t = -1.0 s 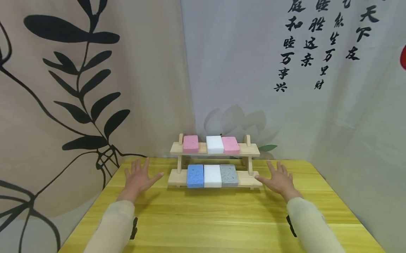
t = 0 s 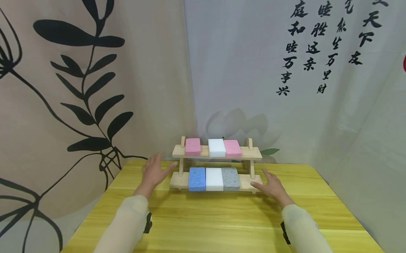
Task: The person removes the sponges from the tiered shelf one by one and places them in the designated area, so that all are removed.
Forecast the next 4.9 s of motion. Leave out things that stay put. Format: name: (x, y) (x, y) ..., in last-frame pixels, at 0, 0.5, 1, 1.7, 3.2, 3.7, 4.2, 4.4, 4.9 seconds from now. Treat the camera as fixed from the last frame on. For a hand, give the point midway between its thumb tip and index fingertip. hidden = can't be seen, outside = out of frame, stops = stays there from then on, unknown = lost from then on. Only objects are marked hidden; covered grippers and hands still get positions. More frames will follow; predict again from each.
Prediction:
left hand: (164, 157) (168, 152) (173, 148) (177, 147) (187, 148) (189, 149) (188, 150) (187, 150) (184, 146)

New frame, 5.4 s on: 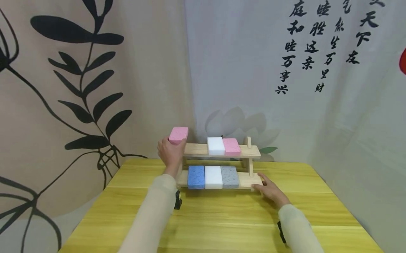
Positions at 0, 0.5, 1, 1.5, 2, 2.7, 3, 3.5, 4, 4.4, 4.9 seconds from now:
pink sponge: (178, 135) (162, 136) (154, 148) (156, 162) (156, 171) (158, 175) stops
left hand: (174, 139) (158, 140) (150, 152) (151, 166) (151, 175) (152, 180) (151, 180) (150, 176) (151, 168) (155, 159) (171, 149)

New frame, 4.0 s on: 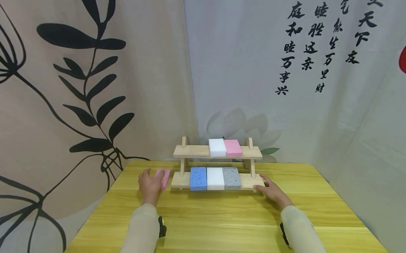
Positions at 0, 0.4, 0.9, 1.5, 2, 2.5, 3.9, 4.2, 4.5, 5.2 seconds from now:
white sponge: (217, 148) (217, 148) (217, 148) (217, 148) (217, 148) (217, 147) (214, 146) (213, 146) (209, 141) (193, 132)
left hand: (153, 170) (157, 161) (173, 150) (194, 146) (206, 146) (212, 148) (213, 150) (212, 151) (207, 148) (190, 137)

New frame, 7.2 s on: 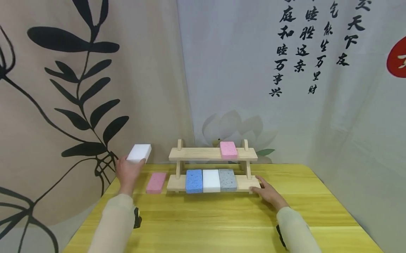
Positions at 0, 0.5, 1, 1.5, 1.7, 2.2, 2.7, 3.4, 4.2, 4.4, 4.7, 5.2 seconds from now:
white sponge: (139, 153) (136, 165) (136, 174) (137, 177) (138, 179) (139, 181) stops
left hand: (132, 159) (130, 170) (130, 179) (130, 183) (131, 184) (132, 186) (131, 183) (131, 175) (148, 159) (157, 155) (169, 151) (185, 149)

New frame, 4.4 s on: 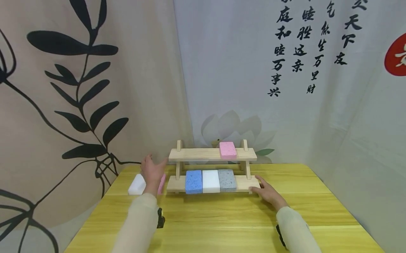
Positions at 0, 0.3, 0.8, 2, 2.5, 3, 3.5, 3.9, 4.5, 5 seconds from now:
pink sponge: (228, 150) (228, 150) (228, 150) (228, 150) (228, 150) (227, 150) (227, 149) (224, 148) (214, 146) (204, 142)
left hand: (156, 156) (168, 152) (185, 149) (217, 152) (223, 153) (227, 154) (225, 154) (222, 155) (211, 151) (199, 148)

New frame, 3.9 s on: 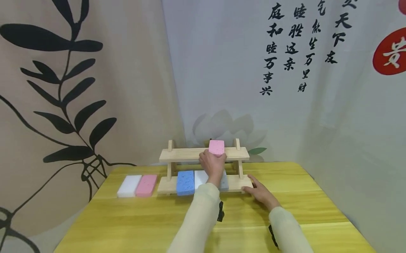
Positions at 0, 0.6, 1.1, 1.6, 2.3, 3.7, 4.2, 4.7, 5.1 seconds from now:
pink sponge: (216, 148) (207, 145) (196, 142) (178, 143) (150, 140) (109, 167) (105, 178) (108, 183) (109, 186)
left hand: (214, 154) (203, 151) (191, 148) (173, 149) (143, 146) (101, 173) (97, 184) (100, 188) (101, 191)

